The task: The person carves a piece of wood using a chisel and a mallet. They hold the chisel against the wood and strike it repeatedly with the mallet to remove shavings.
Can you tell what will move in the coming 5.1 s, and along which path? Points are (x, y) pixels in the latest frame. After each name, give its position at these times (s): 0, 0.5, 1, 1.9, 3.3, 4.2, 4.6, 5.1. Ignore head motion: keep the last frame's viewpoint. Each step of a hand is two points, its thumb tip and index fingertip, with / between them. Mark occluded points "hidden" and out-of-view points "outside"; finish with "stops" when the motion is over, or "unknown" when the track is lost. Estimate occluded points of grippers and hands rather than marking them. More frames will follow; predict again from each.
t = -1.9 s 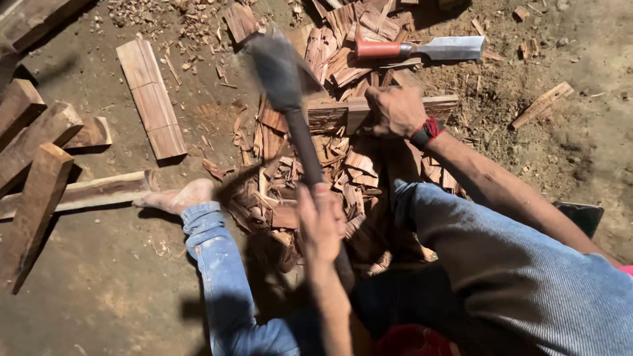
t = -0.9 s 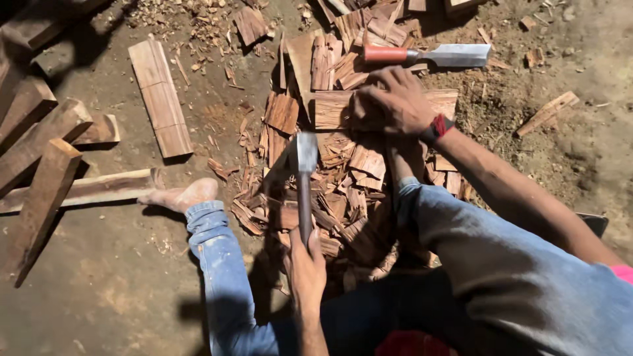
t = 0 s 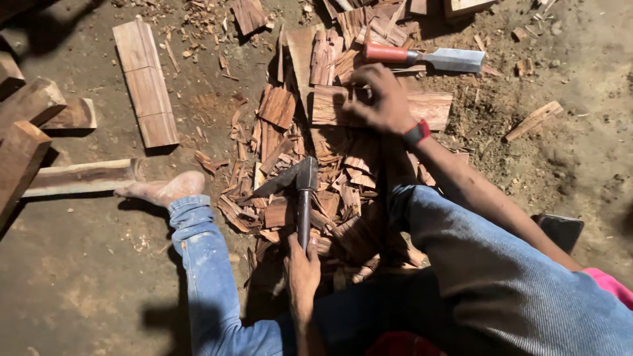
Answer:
metal adze with dark wooden handle: (304, 205) (304, 204) (303, 203) (301, 195) (324, 137) (304, 125) (327, 154) (298, 175)
left hand: (314, 238)/(302, 235) (314, 238)/(302, 233) (313, 238)/(302, 233) (311, 230)/(307, 224) (333, 176)/(344, 183) (323, 181)/(335, 182) (337, 192)/(343, 196) (308, 207)/(317, 207)
right hand: (360, 96)/(355, 83) (356, 109)/(352, 103) (360, 115)/(353, 110) (382, 120)/(376, 78) (381, 135)/(381, 85) (381, 135)/(383, 86) (384, 118)/(374, 86) (371, 125)/(366, 78)

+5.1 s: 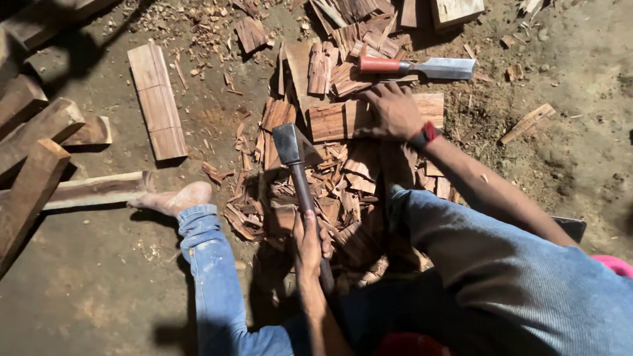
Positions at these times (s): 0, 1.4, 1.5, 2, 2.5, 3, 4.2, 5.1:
metal adze with dark wooden handle: (300, 183) (298, 129) (289, 126) (269, 117) (265, 111) (250, 118) (273, 125) (313, 165)
notched reddish wood block: (376, 118) (383, 130) stops
left hand: (310, 214)/(319, 214) (318, 187)/(320, 190) (311, 194)/(314, 193) (296, 191)/(303, 178) (295, 182)/(300, 172) (280, 185)/(288, 182) (294, 184)/(301, 184) (321, 198)/(326, 200)
right hand: (370, 133)/(363, 89) (368, 146)/(362, 98) (368, 145)/(365, 100) (369, 147)/(367, 100) (371, 147)/(367, 99) (372, 147)/(369, 102) (369, 148)/(368, 106) (372, 140)/(369, 100)

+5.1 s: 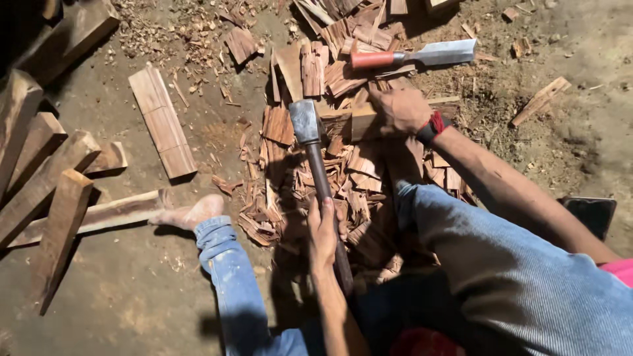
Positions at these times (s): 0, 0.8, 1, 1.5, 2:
metal adze with dark wooden handle: (316, 166) (307, 136) (285, 133) (268, 130) (264, 126)
left hand: (328, 199)/(333, 200) (328, 186)/(340, 188) (315, 195)/(325, 188) (306, 201)/(319, 194) (307, 202)/(319, 192)

